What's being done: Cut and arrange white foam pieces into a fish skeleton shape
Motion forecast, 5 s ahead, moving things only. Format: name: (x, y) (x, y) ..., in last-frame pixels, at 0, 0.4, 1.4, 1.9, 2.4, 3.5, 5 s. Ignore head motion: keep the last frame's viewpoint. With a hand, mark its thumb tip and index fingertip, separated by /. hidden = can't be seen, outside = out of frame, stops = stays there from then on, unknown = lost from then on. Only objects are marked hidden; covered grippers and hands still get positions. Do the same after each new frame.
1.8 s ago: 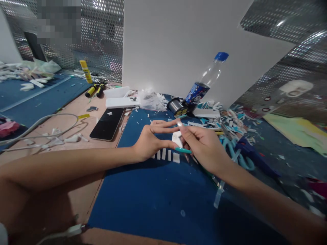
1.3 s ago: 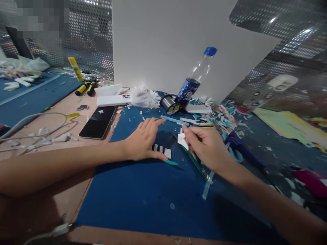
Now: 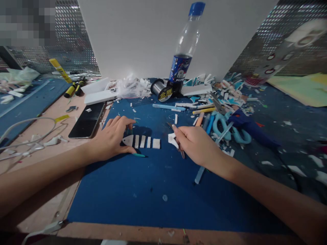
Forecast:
white foam fish tail piece: (173, 140) (169, 142) (168, 141) (168, 141) (165, 142) (160, 144) (160, 144)
left hand: (138, 152)/(135, 124) (131, 152)/(129, 125) (143, 158)/(147, 131) (145, 151)/(149, 129) stops
right hand: (170, 126)/(183, 146) (169, 130)/(180, 150) (174, 150)/(171, 130) (173, 147)/(171, 134) (170, 149)/(168, 136) (173, 151)/(166, 131) (172, 149)/(179, 159)

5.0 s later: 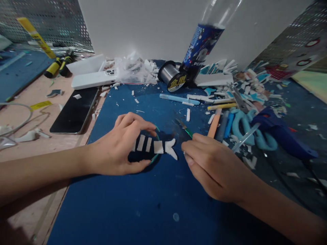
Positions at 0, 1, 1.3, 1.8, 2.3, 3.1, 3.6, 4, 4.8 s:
left hand: (150, 156)/(159, 132) (149, 155)/(160, 132) (149, 155)/(160, 132) (148, 155)/(159, 132) (150, 155)/(159, 131) (151, 154)/(162, 145) (151, 154)/(163, 149) (151, 153)/(163, 149) (150, 154)/(164, 144)
right hand: (187, 156)/(196, 170) (187, 156)/(191, 164) (191, 159)/(194, 157) (191, 189)/(204, 139) (166, 189)/(176, 146) (162, 190)/(175, 147) (162, 192)/(175, 147) (162, 193)/(174, 147) (166, 190)/(178, 145)

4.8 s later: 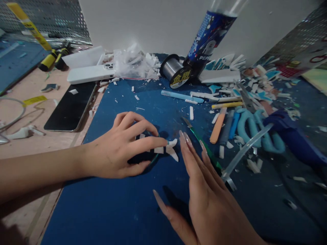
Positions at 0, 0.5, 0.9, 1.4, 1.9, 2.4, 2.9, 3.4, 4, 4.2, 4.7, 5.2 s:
left hand: (150, 154)/(165, 145) (150, 156)/(162, 133) (150, 156)/(161, 132) (150, 156)/(159, 133) (151, 156)/(160, 132) (150, 156)/(161, 133) (139, 157)/(148, 125) (140, 156)/(149, 126) (137, 159)/(145, 125) (128, 157)/(144, 122) (128, 157)/(141, 126) (128, 158)/(139, 128)
right hand: (166, 193)/(181, 146) (189, 181)/(187, 152) (183, 165)/(184, 137) (178, 160)/(179, 137) (179, 161)/(179, 137) (180, 161)/(180, 138) (167, 159)/(172, 135) (166, 156)/(167, 136) (167, 159)/(170, 135) (169, 162)/(173, 135) (161, 173)/(162, 147) (158, 179)/(154, 155)

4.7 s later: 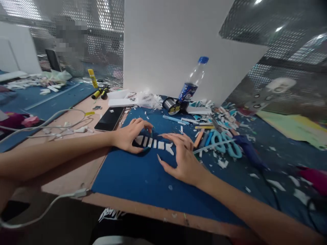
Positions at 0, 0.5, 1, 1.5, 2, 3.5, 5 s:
left hand: (143, 148)/(153, 130) (143, 149)/(151, 132) (144, 149)/(153, 130) (144, 148)/(155, 128) (144, 149)/(154, 129) (144, 148)/(154, 129) (142, 136)/(146, 130)
right hand: (162, 157)/(164, 136) (161, 160)/(160, 141) (163, 161)/(162, 140) (163, 159)/(163, 142) stops

